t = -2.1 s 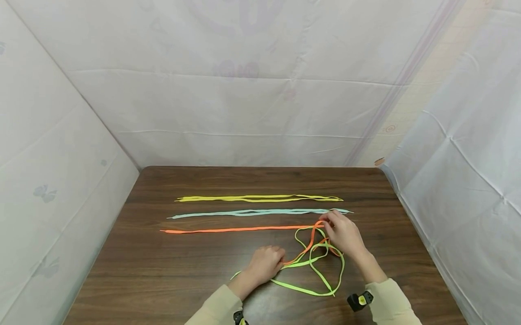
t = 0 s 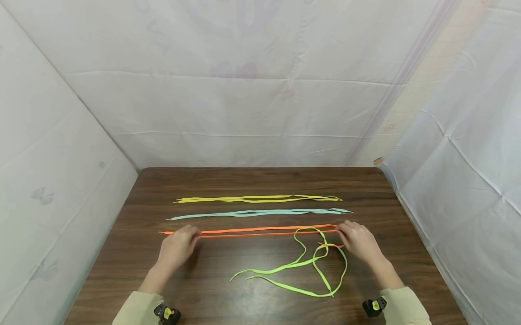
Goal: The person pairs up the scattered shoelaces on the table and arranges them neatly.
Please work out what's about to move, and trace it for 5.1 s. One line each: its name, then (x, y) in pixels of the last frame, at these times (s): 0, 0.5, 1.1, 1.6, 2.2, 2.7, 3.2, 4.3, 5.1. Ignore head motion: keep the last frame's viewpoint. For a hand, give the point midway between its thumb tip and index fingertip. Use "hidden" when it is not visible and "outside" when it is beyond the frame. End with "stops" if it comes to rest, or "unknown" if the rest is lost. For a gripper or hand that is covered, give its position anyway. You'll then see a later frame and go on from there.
orange shoelace: (271, 234) (263, 231) (261, 229) (259, 224) stops
left hand: (192, 239) (174, 234) (166, 230) (168, 228) (172, 226) (171, 228) (170, 229) (197, 237) (238, 264)
right hand: (331, 233) (340, 233) (342, 229) (338, 220) (336, 220) (337, 222) (339, 224) (330, 227) (312, 234)

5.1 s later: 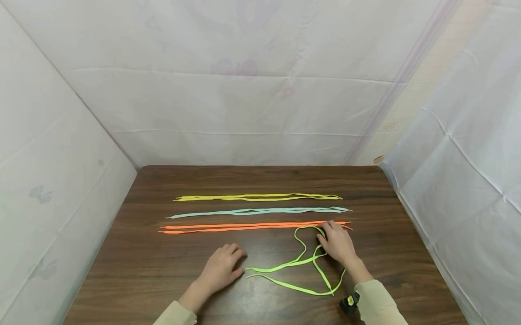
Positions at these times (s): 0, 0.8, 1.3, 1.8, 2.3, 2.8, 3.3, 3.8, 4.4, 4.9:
neon green shoelace: (322, 255) (321, 257) (313, 241) (300, 241) (285, 242) (271, 241) (261, 240) stops
left hand: (238, 262) (235, 267) (220, 261) (207, 261) (194, 260) (178, 251) (164, 248) (159, 247) stops
right hand: (312, 232) (313, 234) (316, 230) (321, 232) (325, 233) (331, 233) (339, 233) (347, 235) stops

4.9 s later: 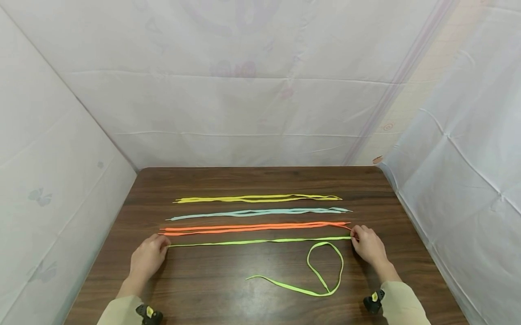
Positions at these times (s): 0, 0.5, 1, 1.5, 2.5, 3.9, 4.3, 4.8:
neon green shoelace: (339, 280) (339, 280) (339, 280) (339, 280) (339, 280) (336, 280) (335, 283) (303, 278)
left hand: (160, 249) (160, 249) (167, 247) (196, 246) (244, 266) (250, 270) (233, 266) (200, 259)
right hand: (348, 238) (348, 238) (342, 235) (329, 239) (307, 250) (303, 254) (308, 247) (317, 242)

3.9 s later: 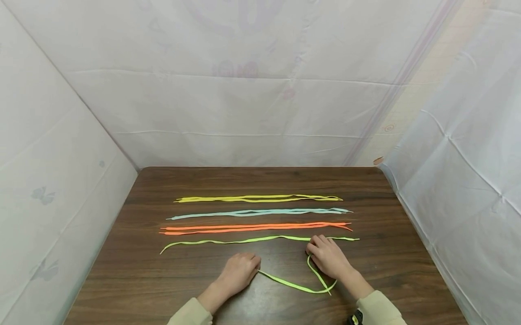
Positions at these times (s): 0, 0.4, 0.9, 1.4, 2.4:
neon green shoelace: (336, 281) (336, 284) (303, 278) (273, 247) (259, 244)
left hand: (251, 270) (234, 266) (201, 258) (177, 258) (161, 251)
right hand: (303, 255) (308, 248) (317, 243) (328, 240) (340, 240)

